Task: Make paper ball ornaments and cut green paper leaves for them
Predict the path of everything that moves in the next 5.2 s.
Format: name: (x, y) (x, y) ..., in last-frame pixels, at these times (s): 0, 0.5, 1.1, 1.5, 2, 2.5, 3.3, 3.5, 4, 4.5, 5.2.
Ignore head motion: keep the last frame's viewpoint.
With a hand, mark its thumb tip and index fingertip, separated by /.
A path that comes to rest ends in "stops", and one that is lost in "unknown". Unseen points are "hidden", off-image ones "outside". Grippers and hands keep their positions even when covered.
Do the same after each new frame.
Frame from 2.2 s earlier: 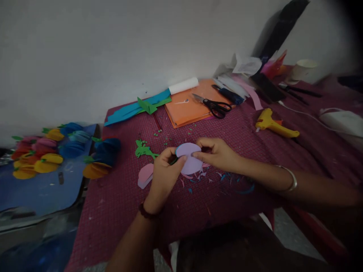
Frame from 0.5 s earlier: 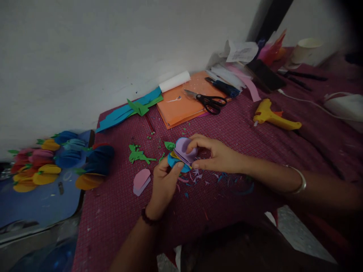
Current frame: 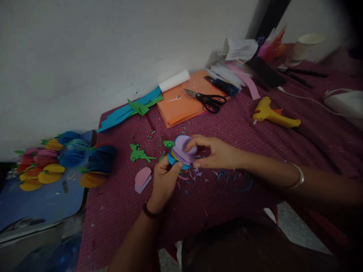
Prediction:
purple, yellow and blue paper ball ornament with green leaves: (181, 153) (182, 152) (181, 152) (181, 155) (181, 152) (181, 153) (188, 154) (187, 155) (189, 156) (191, 156) (177, 153)
left hand: (182, 162)/(183, 159) (183, 161)/(185, 158) (183, 160)/(185, 158) (183, 163)/(185, 158) (183, 161)/(185, 156) (183, 162)/(186, 157) (186, 163)/(189, 159) (186, 164)/(188, 162) (189, 166)/(187, 170) (189, 165)/(189, 168) (181, 156)/(184, 152)
right hand: (192, 167)/(187, 154) (192, 157)/(192, 155) (190, 162)/(192, 157) (191, 167)/(192, 158) (195, 147)/(199, 149) (194, 168)/(196, 159) (197, 148)/(198, 144) (200, 148)/(198, 148) (196, 153)/(198, 142) (193, 154)/(198, 156) (190, 150)/(196, 152)

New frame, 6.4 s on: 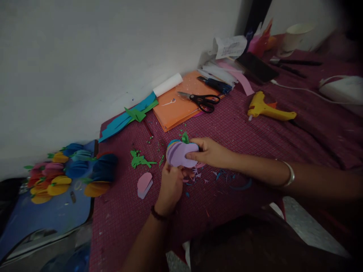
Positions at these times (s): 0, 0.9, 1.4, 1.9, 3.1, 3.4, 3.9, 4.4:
left hand: (177, 162)/(181, 155) (180, 159)/(177, 155) (177, 163)/(176, 154) (185, 162)/(179, 154) (172, 160)/(177, 154) (186, 162)/(180, 153) (178, 161)/(177, 152) (169, 158)/(173, 154)
right hand: (186, 158)/(187, 155) (188, 167)/(183, 157) (187, 156)/(189, 156) (187, 160)/(187, 156) (188, 154)/(192, 156) (187, 152)/(193, 158) (187, 157)/(188, 156) (186, 157)/(190, 157)

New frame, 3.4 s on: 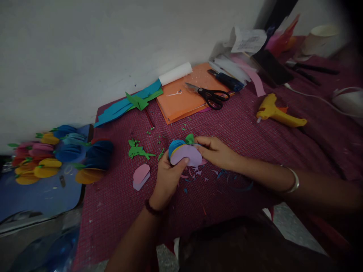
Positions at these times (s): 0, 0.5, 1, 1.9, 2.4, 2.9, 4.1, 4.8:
left hand: (189, 158)/(182, 148) (180, 156)/(180, 147) (172, 151)/(176, 148) (185, 156)/(182, 152) (172, 154)/(181, 149) (194, 162)/(184, 147) (173, 152)/(184, 152) (192, 160)/(185, 152)

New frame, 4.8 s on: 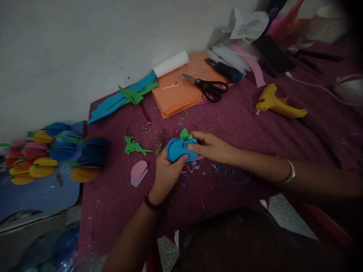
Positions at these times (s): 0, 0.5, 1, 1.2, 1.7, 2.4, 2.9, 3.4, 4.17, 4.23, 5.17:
left hand: (189, 155)/(182, 148) (173, 147)/(179, 151) (174, 150)/(178, 152) (186, 155)/(180, 154) (181, 157)/(179, 150) (183, 163)/(185, 146) (187, 154)/(185, 147) (182, 152)/(177, 155) (176, 148)/(175, 149) (175, 147)/(175, 148) unknown
right hand: (187, 147)/(191, 148) (186, 153)/(188, 149) (186, 153)/(187, 148) (186, 151)/(188, 148) (188, 152)/(189, 147) (190, 148)/(191, 146) (188, 149)/(195, 149) (184, 153)/(195, 155) (190, 135)/(194, 144) (192, 131)/(193, 143) (192, 142)/(194, 144)

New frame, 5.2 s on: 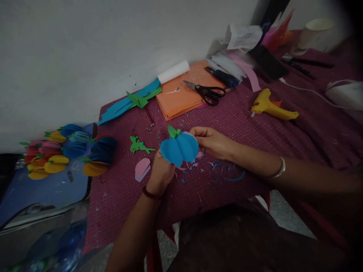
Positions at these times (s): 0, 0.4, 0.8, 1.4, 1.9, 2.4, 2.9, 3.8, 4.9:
purple, yellow and blue paper ball ornament with green leaves: (179, 149) (180, 141) (177, 149) (182, 153) (183, 147) (184, 145) (179, 144) (178, 145) (181, 145)
right hand: (189, 139)/(192, 141) (188, 136)/(193, 138) (188, 155)/(186, 147) (187, 151)/(189, 148) (187, 142)/(192, 145) (188, 141)/(193, 144) (191, 147)/(187, 147) (188, 155)/(187, 146) (190, 152)/(190, 148)

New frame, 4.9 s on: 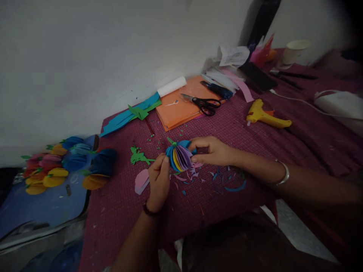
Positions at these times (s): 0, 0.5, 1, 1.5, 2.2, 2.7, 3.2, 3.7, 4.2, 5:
purple, yellow and blue paper ball ornament with green leaves: (180, 156) (180, 156) (182, 161) (182, 160) (183, 161) (186, 159) (182, 160) (182, 164) (183, 163) (185, 156)
left hand: (169, 158)/(175, 165) (179, 163)/(178, 167) (181, 165)/(176, 166) (182, 165)/(177, 171) (180, 165)/(175, 168) (184, 163)/(181, 169) (179, 164)/(176, 166) (180, 166)/(174, 167) (178, 168)/(176, 165) (188, 171)/(189, 165)
right hand: (189, 162)/(189, 158) (189, 161)/(190, 158) (192, 157)/(193, 158) (191, 164)/(192, 161) (191, 158)/(197, 160) (188, 157)/(189, 148) (191, 154)/(191, 158) (193, 163)/(192, 160) (191, 158)/(195, 160) (192, 153)/(196, 156)

